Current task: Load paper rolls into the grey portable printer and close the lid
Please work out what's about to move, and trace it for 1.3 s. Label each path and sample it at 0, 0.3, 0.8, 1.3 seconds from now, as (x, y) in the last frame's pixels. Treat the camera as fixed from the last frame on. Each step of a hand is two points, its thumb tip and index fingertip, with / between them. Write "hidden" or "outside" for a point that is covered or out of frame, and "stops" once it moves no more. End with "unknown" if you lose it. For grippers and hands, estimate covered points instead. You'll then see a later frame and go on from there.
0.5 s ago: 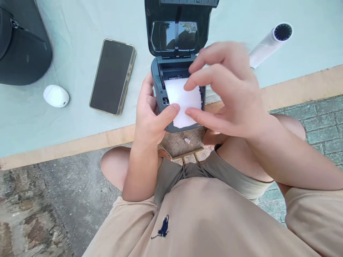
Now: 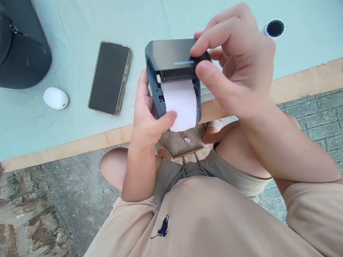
grey portable printer: (176, 84) (174, 89) (172, 96) (177, 93)
white paper roll: (181, 104) (182, 115) (178, 124) (185, 120)
left hand: (178, 113)/(159, 67) (179, 117)/(157, 67) (169, 105)/(159, 72) (161, 98)/(148, 68)

